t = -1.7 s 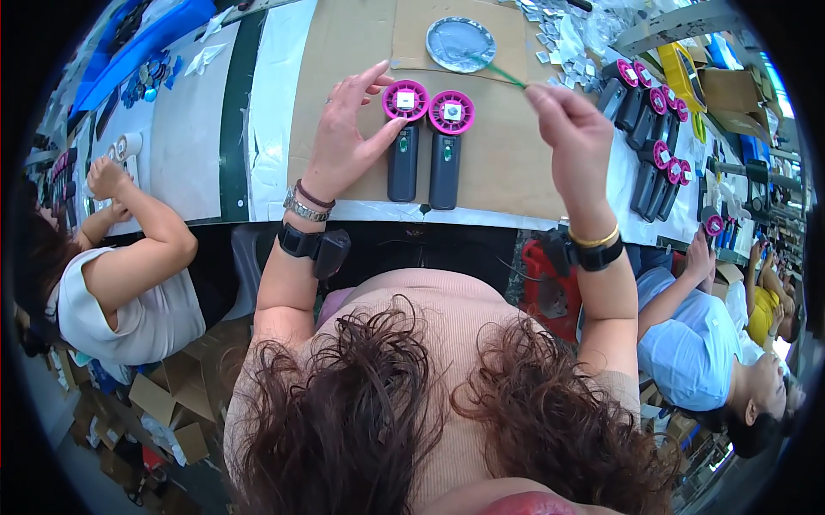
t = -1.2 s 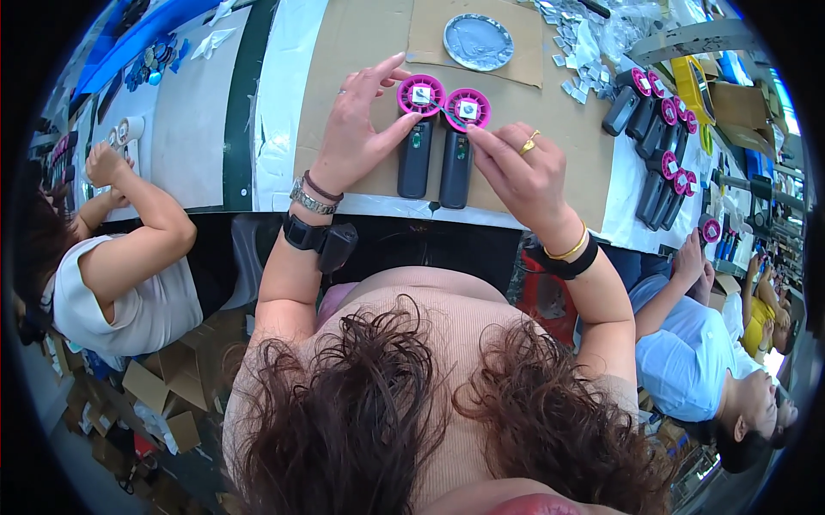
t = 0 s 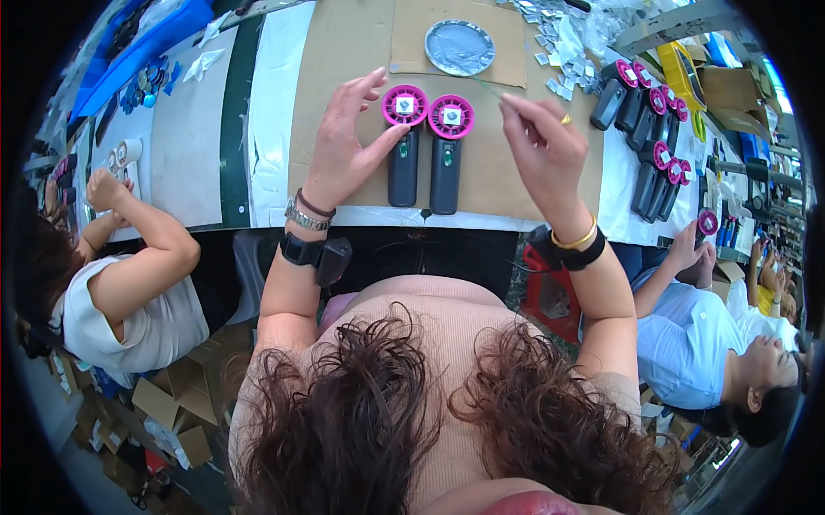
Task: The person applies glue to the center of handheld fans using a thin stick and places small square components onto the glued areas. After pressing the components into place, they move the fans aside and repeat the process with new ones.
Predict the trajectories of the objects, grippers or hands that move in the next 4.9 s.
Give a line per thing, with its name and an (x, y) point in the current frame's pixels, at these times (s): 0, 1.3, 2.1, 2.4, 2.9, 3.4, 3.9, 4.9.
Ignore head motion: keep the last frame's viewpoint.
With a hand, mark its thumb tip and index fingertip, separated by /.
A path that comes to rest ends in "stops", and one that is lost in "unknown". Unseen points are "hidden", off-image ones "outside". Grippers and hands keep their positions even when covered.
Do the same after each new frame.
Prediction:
thin green stick: (487, 88) (496, 73) (496, 73) (496, 73) (496, 73) (496, 73) (496, 73) (493, 59)
black handheld fan with pink head: (404, 144) (337, 118) (203, 132) (213, 129) stops
black handheld fan with pink head: (447, 152) (377, 113) (229, 111) (245, 107) (239, 113) stops
black handheld fan with pink head: (612, 94) (612, 94) (610, 90) (614, 88) (499, 159) (417, 156) (416, 171) (417, 187)
black handheld fan with pink head: (633, 98) (633, 98) (633, 92) (639, 94) (531, 132) (460, 144) stops
small white square component: hidden (649, 79) (649, 79) (654, 85) (538, 103) (459, 107) (454, 106) (454, 127)
left hand: (405, 127)/(387, 67) (394, 137)/(362, 127) (243, 111)/(216, 116) (268, 118)/(245, 108) (462, 162)/(448, 111) (419, 140)/(408, 93) (441, 126)/(455, 91) (448, 133)/(458, 122)
right hand: (502, 113)/(503, 99) (602, 96)/(625, 104) (589, 82)/(608, 103) (598, 87)/(615, 99) (495, 190)/(522, 164) (433, 200)/(455, 171) (498, 96)/(512, 74) (514, 66)/(515, 67)

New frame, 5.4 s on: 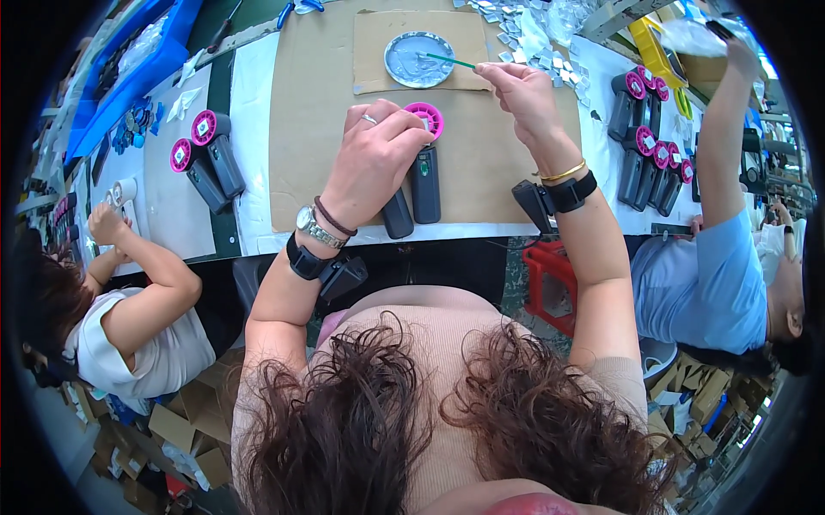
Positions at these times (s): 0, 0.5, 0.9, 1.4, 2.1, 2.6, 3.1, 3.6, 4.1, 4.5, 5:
thin green stick: (451, 61) (470, 59) (472, 47) (466, 59) (487, 66) (455, 132) (442, 142) (454, 145) (451, 142) (450, 139) (447, 136)
small white square component: (425, 127) (422, 137) (421, 142) (419, 141) (416, 139) (416, 138) (416, 139) (421, 135) (415, 136) (407, 135) (416, 135)
right hand: (478, 64)/(476, 68) (495, 66)/(490, 71) (501, 59)/(493, 63) (488, 64)/(486, 65) (532, 87)/(514, 86) (488, 153)/(487, 141) (472, 165)/(464, 154) (482, 171)/(471, 157) (465, 170)/(469, 162) (457, 167)/(458, 161) (476, 159)/(469, 148)

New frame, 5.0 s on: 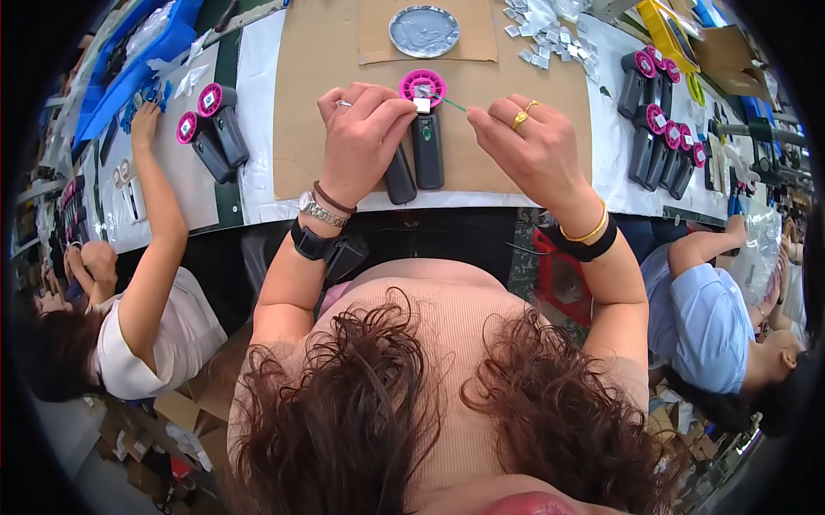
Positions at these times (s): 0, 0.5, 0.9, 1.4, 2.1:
thin green stick: (452, 104) (463, 106) (465, 103) (460, 119) (504, 56)
left hand: (412, 115)/(412, 110) (415, 115)/(414, 111) (415, 113)/(412, 109) (414, 110)/(411, 107) (386, 105)/(380, 78)
right hand: (483, 128)/(475, 116) (494, 129)/(486, 116) (498, 126)/(492, 114) (497, 140)/(490, 132) (537, 79)/(524, 74)

